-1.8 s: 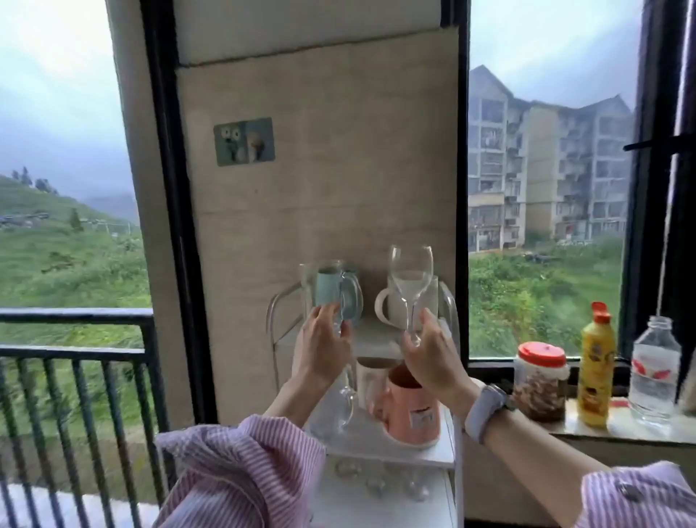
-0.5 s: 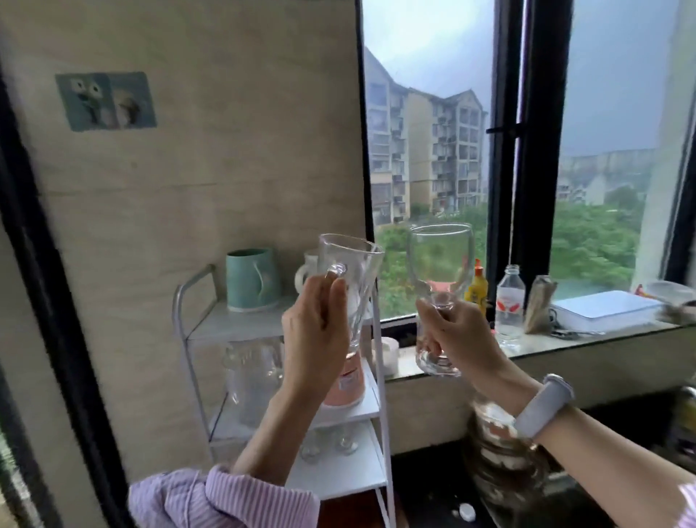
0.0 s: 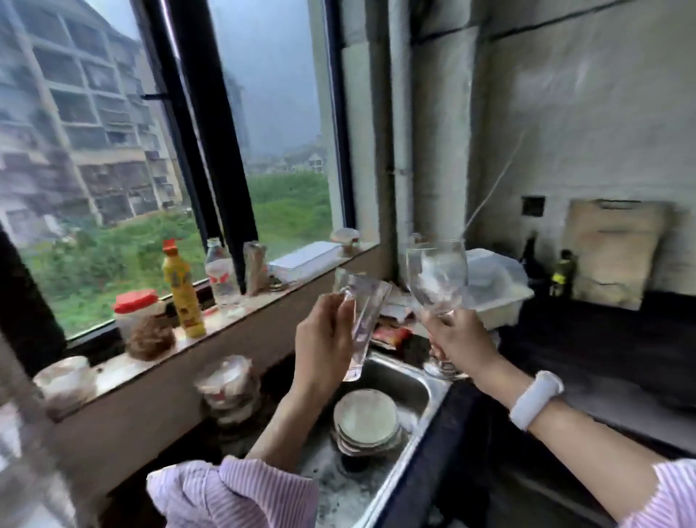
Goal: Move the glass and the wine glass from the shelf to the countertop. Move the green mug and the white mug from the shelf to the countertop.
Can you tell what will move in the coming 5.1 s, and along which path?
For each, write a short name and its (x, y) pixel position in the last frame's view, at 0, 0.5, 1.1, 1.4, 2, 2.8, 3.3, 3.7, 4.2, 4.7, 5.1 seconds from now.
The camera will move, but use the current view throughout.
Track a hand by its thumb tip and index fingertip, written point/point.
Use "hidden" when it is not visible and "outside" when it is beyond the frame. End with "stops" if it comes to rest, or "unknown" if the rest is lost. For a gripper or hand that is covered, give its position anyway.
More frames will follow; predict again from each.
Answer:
tall clear glass mug: (358, 322) (650, 312) outside outside outside stops
clear wine glass: (438, 294) outside outside outside outside outside outside stops
left hand: (352, 299)/(355, 312) (665, 274)/(660, 294) outside outside outside outside outside (682, 295)/(675, 290) (549, 294)/(534, 288) (485, 475)/(443, 468) outside
right hand: (424, 310)/(434, 335) outside outside outside outside outside outside outside (577, 286)/(561, 284) (496, 400)/(465, 397) (288, 487)/(248, 493)

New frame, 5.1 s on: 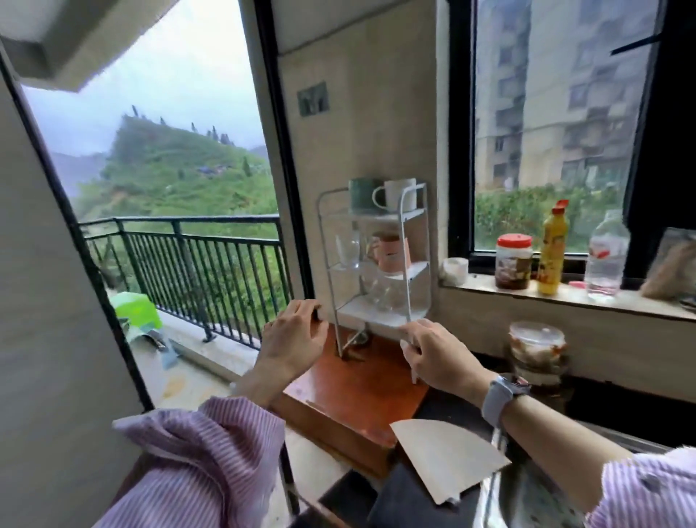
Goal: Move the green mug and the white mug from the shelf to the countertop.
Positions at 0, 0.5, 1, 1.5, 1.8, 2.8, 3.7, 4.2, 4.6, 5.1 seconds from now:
green mug: (363, 195) (363, 195) (363, 195) (362, 195) (363, 197) (353, 171) hidden hidden hidden hidden
white mug with purple print: (399, 195) (399, 195) (399, 195) (397, 195) (393, 197) (393, 180) hidden hidden hidden hidden
left hand: (325, 323)/(320, 308) (317, 225)/(315, 216) (349, 195)/(348, 191) (363, 192)/(364, 196) (356, 190)/(356, 198) (344, 176)/(344, 185) unknown
right hand: (405, 343)/(398, 331) (359, 235)/(356, 239) (373, 195)/(367, 201) (380, 194)/(374, 197) (385, 192)/(380, 195) (389, 182)/(384, 201) unknown

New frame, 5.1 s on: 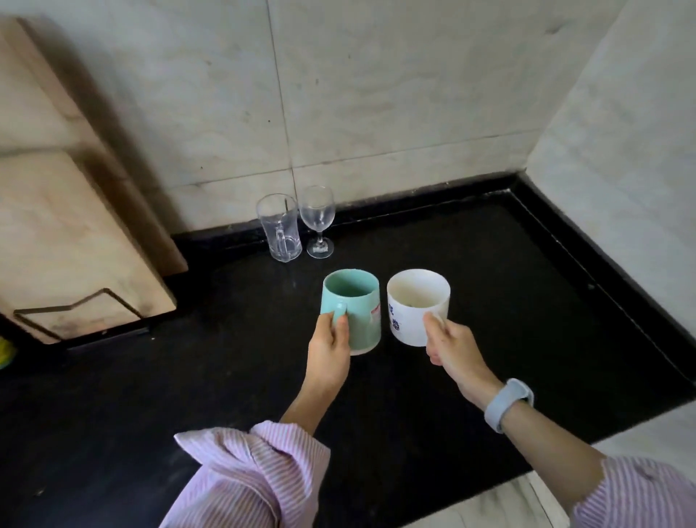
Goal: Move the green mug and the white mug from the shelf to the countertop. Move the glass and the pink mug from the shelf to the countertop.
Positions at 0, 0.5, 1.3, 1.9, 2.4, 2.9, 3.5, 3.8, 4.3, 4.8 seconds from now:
green mug: (351, 310) (363, 246) (356, 222) stops
white mug with purple print: (418, 306) (409, 243) (398, 215) stops
left hand: (343, 313)/(347, 326) (363, 261)/(367, 264) (360, 243)/(357, 247) (258, 310)/(241, 291) unknown
right hand: (425, 315)/(432, 341) (416, 254)/(425, 268) (401, 227)/(400, 242) (299, 288)/(293, 264) unknown

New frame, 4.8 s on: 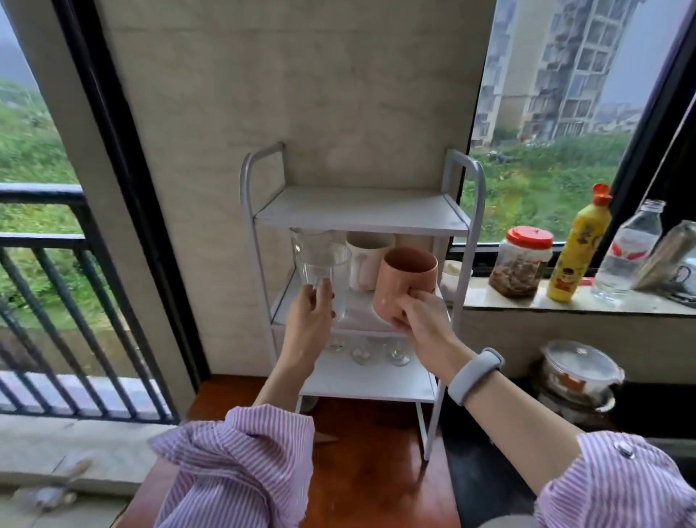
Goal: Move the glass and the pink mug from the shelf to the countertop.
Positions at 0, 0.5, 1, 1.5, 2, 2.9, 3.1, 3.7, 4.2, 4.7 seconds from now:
ribbed clear glass mug: (324, 279) (325, 275) (330, 275) (361, 341) outside hidden hidden hidden hidden hidden
pink mug: (406, 285) (413, 289) (410, 288) (432, 349) outside hidden hidden hidden hidden hidden
left hand: (324, 275)/(335, 295) (330, 277)/(343, 294) (338, 289)/(347, 314) (367, 372)/(376, 397) outside unknown
right hand: (395, 306)/(387, 307) (412, 293)/(408, 312) (413, 283)/(399, 301) (452, 370)/(454, 413) outside unknown

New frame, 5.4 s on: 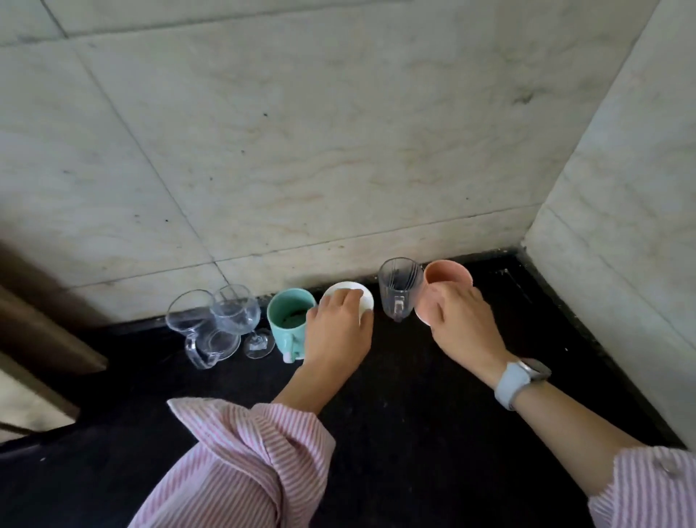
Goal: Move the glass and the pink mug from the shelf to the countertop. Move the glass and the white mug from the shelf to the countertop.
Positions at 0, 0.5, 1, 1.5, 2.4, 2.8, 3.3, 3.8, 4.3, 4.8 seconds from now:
left hand: (365, 311)/(360, 296) outside unknown
right hand: (440, 301)/(433, 295) outside unknown

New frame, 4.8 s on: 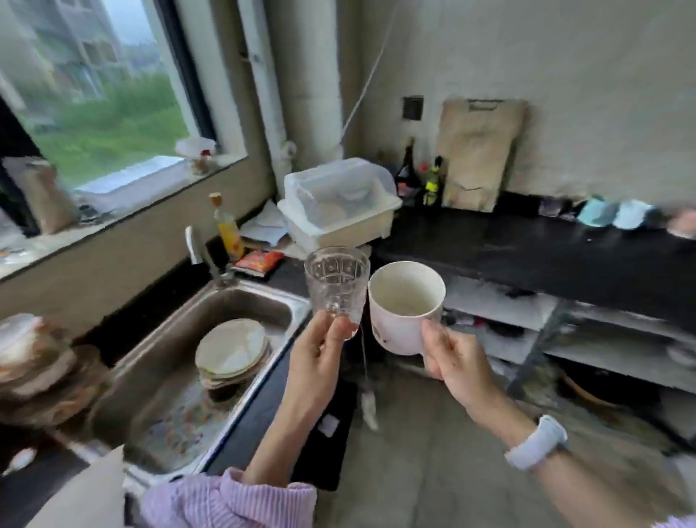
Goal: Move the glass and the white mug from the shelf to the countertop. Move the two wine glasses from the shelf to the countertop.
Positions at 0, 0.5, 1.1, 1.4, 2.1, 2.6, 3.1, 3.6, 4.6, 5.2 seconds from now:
faceted clear glass mug: (337, 286) (584, 210) (629, 189) (622, 197) (564, 208) (559, 206) (554, 213) (554, 213) hidden hidden
white mug with small picture: (406, 307) (638, 242) (673, 204) (658, 207) (591, 214) (583, 212) (582, 216) (582, 216) hidden hidden
left hand: (345, 315)/(357, 329) (581, 227)/(579, 244) (626, 199)/(621, 210) (620, 204)/(620, 211) (565, 213)/(565, 220) (559, 218)/(564, 219) (555, 227)/(549, 225) (499, 252)/(488, 248) outside outside
right hand: (424, 317)/(444, 356) (651, 251)/(655, 276) (679, 211)/(682, 221) (663, 213)/(666, 223) (591, 220)/(598, 225) (583, 220)/(584, 226) (580, 223)/(584, 227) (521, 243)/(511, 240) outside outside

